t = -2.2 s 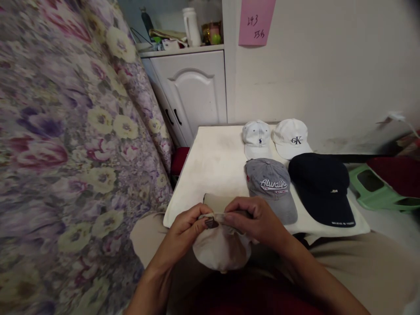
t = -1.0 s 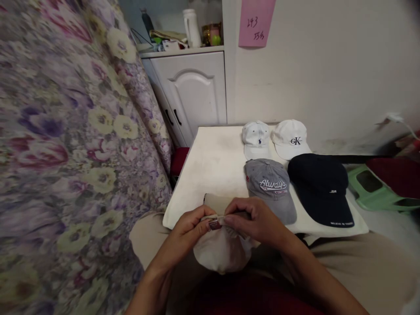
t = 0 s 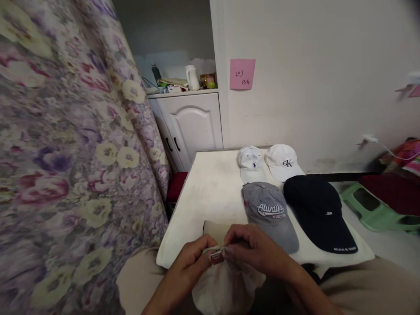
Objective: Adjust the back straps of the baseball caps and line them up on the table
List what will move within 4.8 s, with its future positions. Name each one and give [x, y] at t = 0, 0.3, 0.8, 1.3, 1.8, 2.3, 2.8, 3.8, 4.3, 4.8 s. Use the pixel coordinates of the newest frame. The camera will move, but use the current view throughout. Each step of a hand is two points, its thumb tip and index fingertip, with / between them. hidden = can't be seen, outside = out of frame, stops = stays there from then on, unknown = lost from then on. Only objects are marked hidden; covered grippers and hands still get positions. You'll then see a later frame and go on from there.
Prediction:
beige baseball cap: [223, 277] [224, 277] [226, 274] [235, 264] [243, 254] [251, 258] [253, 260] [254, 264] stops
left hand: [221, 251]/[217, 264] [222, 250]/[216, 264] [223, 247]/[218, 259] [232, 231]/[229, 243] [242, 221]/[237, 230] [253, 225]/[246, 234] [256, 229]/[249, 238] [258, 232]/[251, 244] stops
right hand: [226, 253]/[227, 254] [226, 252]/[226, 253] [229, 249]/[230, 250] [237, 230]/[240, 235] [249, 222]/[251, 224] [258, 225]/[261, 229] [260, 229]/[263, 232] [264, 234]/[267, 238] stops

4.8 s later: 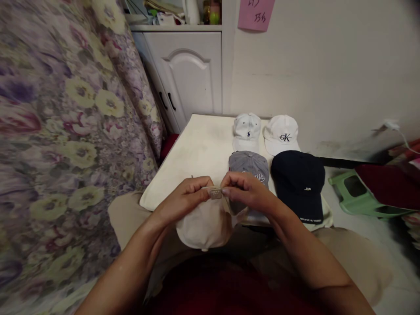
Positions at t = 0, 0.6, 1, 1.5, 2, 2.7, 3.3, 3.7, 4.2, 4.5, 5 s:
left hand: [218, 191]/[209, 200] [216, 188]/[206, 195] [217, 189]/[207, 198] [216, 188]/[206, 197] [218, 190]/[210, 200] [214, 190]/[207, 198] [214, 193]/[210, 199] stops
right hand: [223, 192]/[227, 196] [220, 192]/[223, 193] [221, 192]/[225, 196] [221, 194]/[225, 197] [223, 196]/[228, 200] [220, 193]/[222, 192] [218, 193]/[221, 191] stops

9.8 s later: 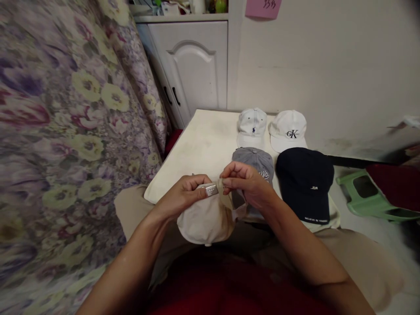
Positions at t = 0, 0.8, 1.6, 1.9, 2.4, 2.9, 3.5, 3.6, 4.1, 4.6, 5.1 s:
right hand: [223, 184]/[225, 178] [222, 182]/[223, 177] [225, 181]/[226, 175] [221, 185]/[221, 180] [221, 188]/[222, 183] [220, 189]/[222, 185] [221, 189]/[223, 185] [221, 191]/[223, 187] [222, 191]/[224, 186] [222, 190]/[223, 183] [222, 190]/[222, 182]

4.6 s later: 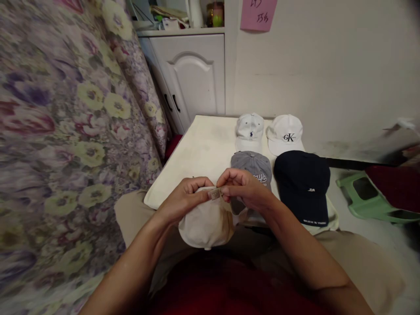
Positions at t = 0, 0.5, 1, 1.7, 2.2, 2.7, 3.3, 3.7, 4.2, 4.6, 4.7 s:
left hand: [216, 193]/[212, 198] [216, 193]/[212, 198] [216, 194]/[214, 200] [216, 196]/[214, 202] [219, 199]/[215, 205] [217, 200]/[210, 209] [213, 202]/[211, 210] [211, 204]/[213, 208] [214, 202]/[208, 205] [210, 199]/[211, 203] [211, 200]/[211, 203]
right hand: [220, 193]/[220, 186] [219, 193]/[219, 185] [218, 194]/[220, 186] [220, 196]/[219, 188] [222, 200]/[224, 195] [222, 203]/[223, 199] [222, 204]/[222, 200] [223, 205]/[222, 201] [221, 202]/[221, 199] [221, 201]/[224, 201] [221, 201]/[224, 202]

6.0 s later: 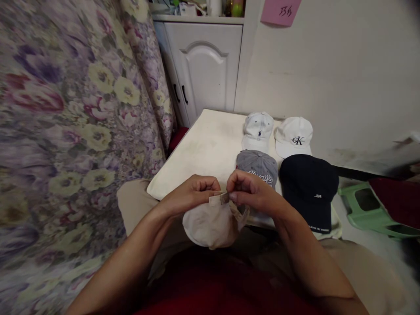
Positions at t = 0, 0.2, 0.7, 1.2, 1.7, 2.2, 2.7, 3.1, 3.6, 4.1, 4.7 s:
beige baseball cap: [213, 218] [213, 217] [212, 218] [213, 218] [213, 219] [215, 219] [217, 219] [217, 219] [215, 217] [213, 220] [198, 215]
left hand: [225, 195]/[216, 200] [224, 194]/[216, 199] [226, 193]/[216, 200] [223, 190]/[213, 200] [221, 188]/[211, 202] [225, 188]/[212, 201] [225, 187]/[214, 201] [226, 188]/[216, 201] [219, 187]/[206, 199] [221, 202]/[215, 208] [187, 194]/[187, 200]
right hand: [230, 200]/[231, 194] [231, 195]/[231, 193] [229, 194]/[228, 190] [222, 202]/[224, 191] [222, 203]/[225, 192] [226, 199]/[229, 195] [226, 198]/[229, 194] [226, 199]/[228, 192] [229, 193]/[224, 188] [225, 197]/[224, 192] [227, 195]/[220, 187]

